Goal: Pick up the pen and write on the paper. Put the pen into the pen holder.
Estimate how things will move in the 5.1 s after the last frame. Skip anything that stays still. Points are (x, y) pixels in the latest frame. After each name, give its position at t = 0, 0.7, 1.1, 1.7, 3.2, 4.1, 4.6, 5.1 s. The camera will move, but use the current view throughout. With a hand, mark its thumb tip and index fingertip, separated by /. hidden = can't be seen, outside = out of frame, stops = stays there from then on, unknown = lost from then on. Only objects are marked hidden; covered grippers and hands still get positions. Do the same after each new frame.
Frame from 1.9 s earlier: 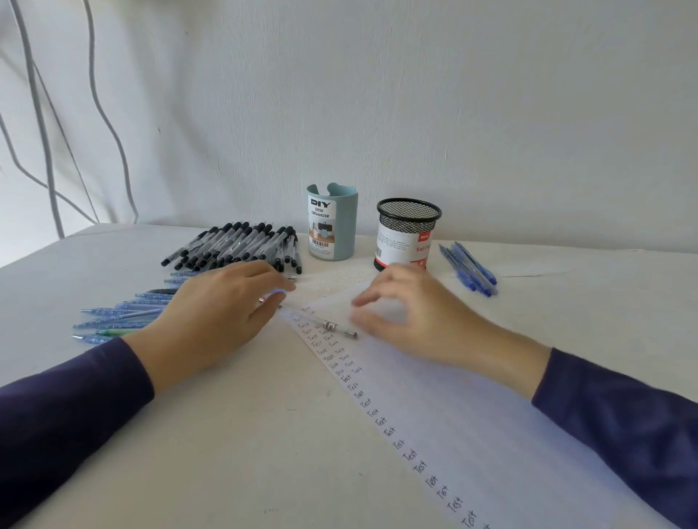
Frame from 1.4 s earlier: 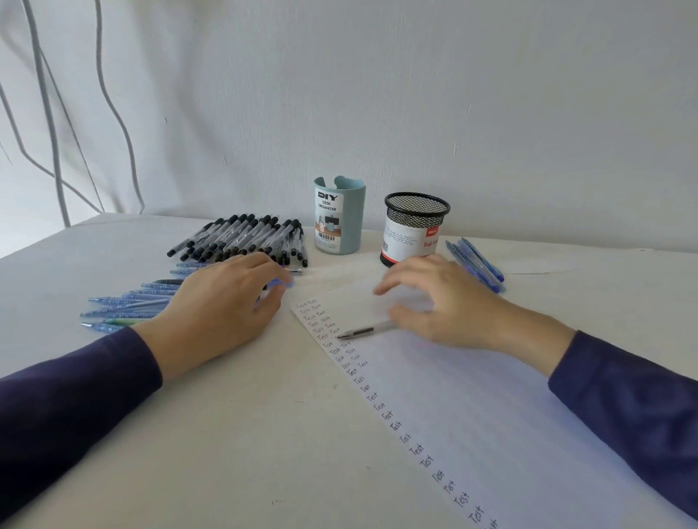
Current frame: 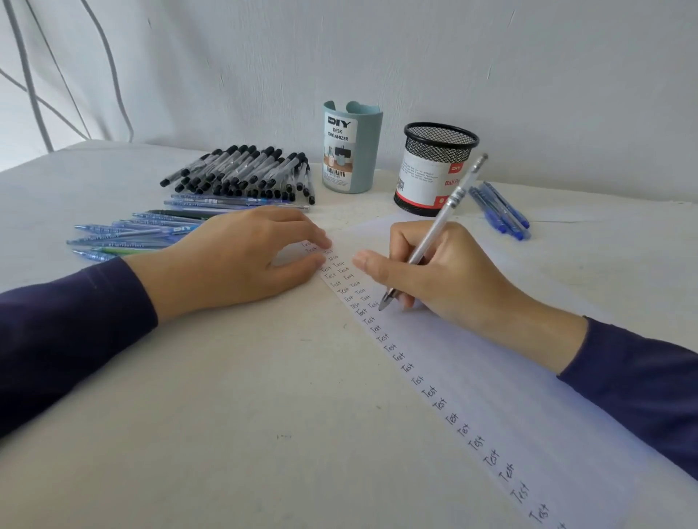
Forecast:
right hand: (356, 256)/(404, 279) (363, 263)/(411, 278) (365, 260)/(408, 276) (366, 259)/(412, 272) outside outside outside outside

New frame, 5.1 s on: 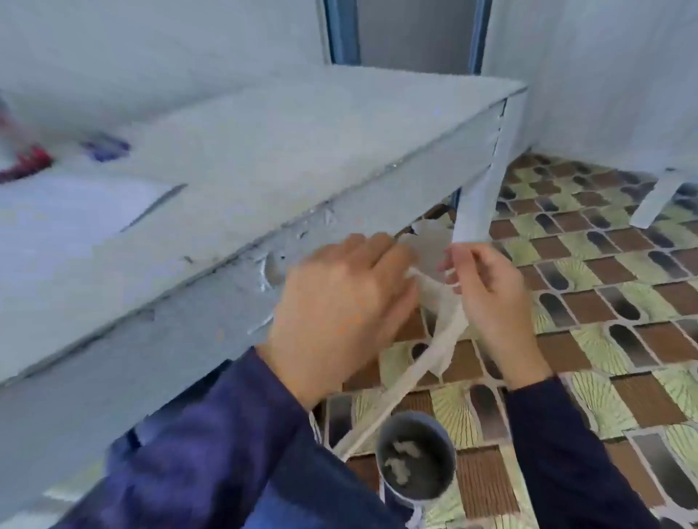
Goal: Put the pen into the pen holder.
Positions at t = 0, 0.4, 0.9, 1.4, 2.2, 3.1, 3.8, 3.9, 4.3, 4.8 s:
left hand: (416, 274)/(411, 263) outside outside outside outside outside outside outside outside outside
right hand: (457, 247)/(440, 253) outside outside outside outside outside outside outside outside outside

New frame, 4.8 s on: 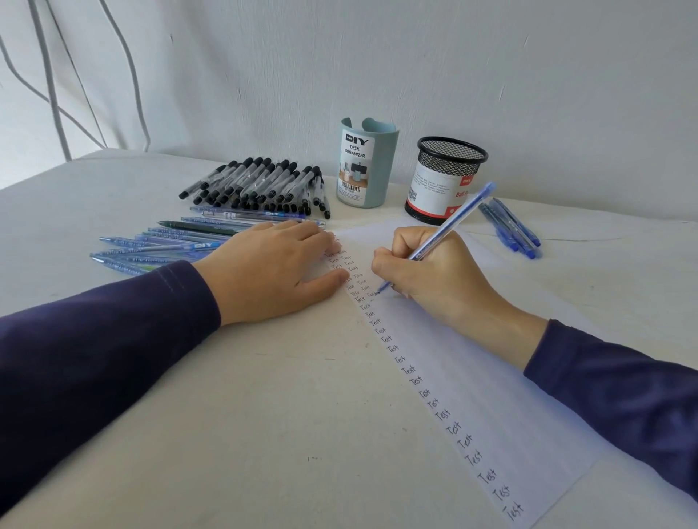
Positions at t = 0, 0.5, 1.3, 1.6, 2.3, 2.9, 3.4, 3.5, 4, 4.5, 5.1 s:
light blue stick pen: (434, 239) (427, 241) (433, 241) (433, 239) (423, 237) (468, 216) (500, 289) (497, 288) (470, 277) (465, 228) (511, 204)
light blue pen cap: (394, 266) (394, 266) (394, 266) (394, 266) (394, 266) (394, 266) (394, 266) (394, 266) (394, 266) (428, 181) (493, 156)
left hand: (349, 269)/(341, 244) (331, 278)/(348, 234) (334, 279)/(350, 233) (334, 279)/(351, 233) (334, 280)/(351, 235) (336, 279)/(352, 235) (336, 278)/(352, 234) (337, 278)/(353, 234) (336, 278)/(352, 234) (336, 276)/(352, 235) (311, 232)/(299, 208)
right hand: (372, 255)/(403, 276) (365, 259)/(400, 282) (372, 264)/(406, 282) (373, 265)/(408, 280) (443, 196)/(421, 180) (468, 179)/(497, 175) (450, 270)/(440, 264) (450, 275)/(440, 258) (430, 271)/(415, 258) (437, 196)/(433, 210) (495, 145)/(498, 175)

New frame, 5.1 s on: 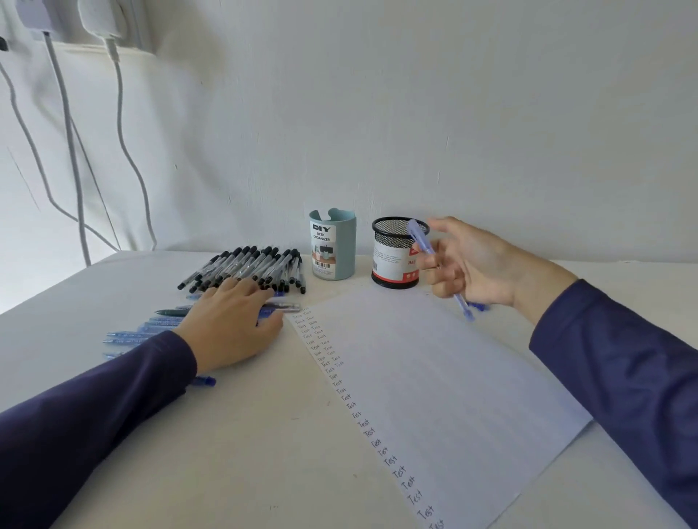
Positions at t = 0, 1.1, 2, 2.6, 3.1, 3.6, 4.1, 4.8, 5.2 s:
light blue stick pen: (442, 270) (466, 281) hidden hidden hidden hidden hidden hidden hidden
blue retractable pen: hidden hidden (252, 295) (241, 296) (331, 313) (357, 317) (415, 260) (405, 283) (393, 297)
left hand: (285, 308)/(277, 287) (277, 295)/(275, 288) (212, 281)/(240, 277) (209, 297)/(210, 294) (293, 307)/(293, 305) (295, 311)/(298, 305) (311, 348)/(318, 342) (310, 356)/(319, 339) (308, 357)/(325, 338)
right hand: (422, 226)/(426, 249) (484, 273)/(481, 284) (448, 273)/(434, 274) (424, 286)/(411, 288) (420, 278)/(403, 278) (377, 318)/(372, 312) (429, 204)/(390, 243) (379, 255)/(344, 267) (357, 296)/(336, 313)

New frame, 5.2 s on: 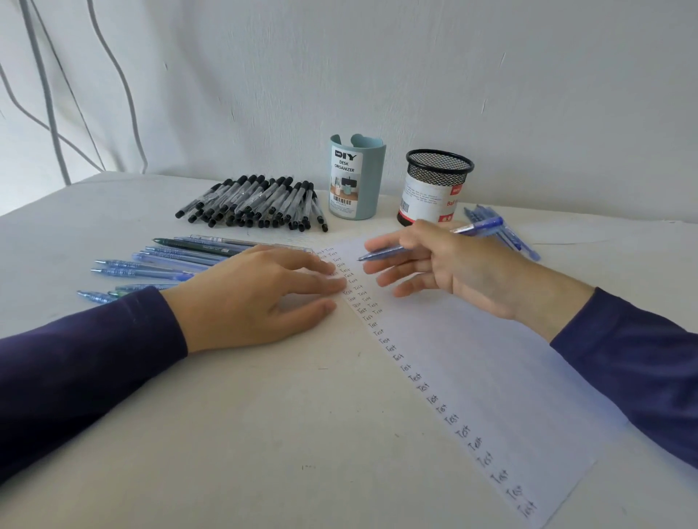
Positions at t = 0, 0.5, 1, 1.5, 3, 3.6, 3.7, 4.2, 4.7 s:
blue retractable pen: (432, 240) (431, 247) (427, 250) (428, 250) (421, 241) (454, 172) (500, 135) (548, 210) (516, 235)
right hand: (391, 235)/(366, 253) (367, 274)/(400, 290) (365, 282)/(400, 292) (368, 280)/(402, 294) (412, 206)/(387, 220) (454, 149)/(430, 143) (501, 112)/(486, 104) (548, 216)/(553, 214) (527, 228)/(523, 248)

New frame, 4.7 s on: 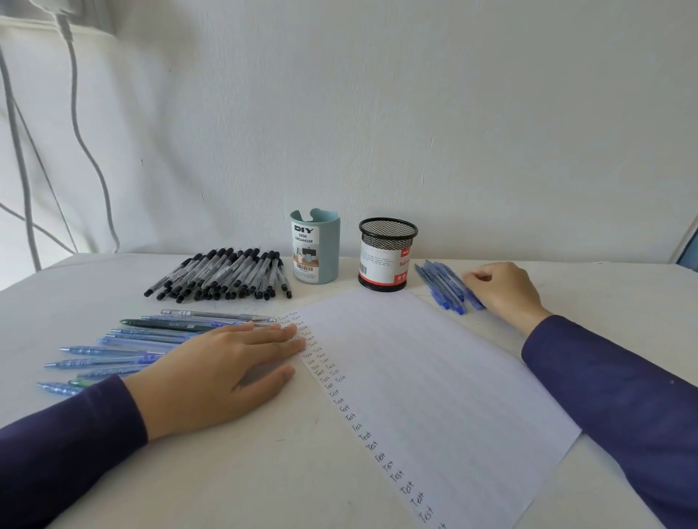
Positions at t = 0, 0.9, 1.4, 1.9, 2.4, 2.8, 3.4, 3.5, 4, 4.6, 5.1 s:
clear pen with dark ink: (218, 315) (229, 318) (316, 351) (394, 255) (374, 321) (374, 260) (388, 321) stops
clear pen cap: hidden (259, 320) (340, 356) (386, 209) (337, 328) stops
left hand: (287, 369)/(313, 337) (208, 306)/(244, 304) (291, 337)/(304, 322) (283, 346)/(295, 333) (283, 345)/(299, 335) stops
right hand: (473, 281)/(471, 299) (396, 295)/(395, 304) (332, 342)/(334, 340) (384, 229)/(378, 223) (355, 323)/(351, 295) (380, 278)/(365, 268) (328, 341)/(363, 359) (332, 344)/(365, 363) (334, 349)/(363, 364) stops

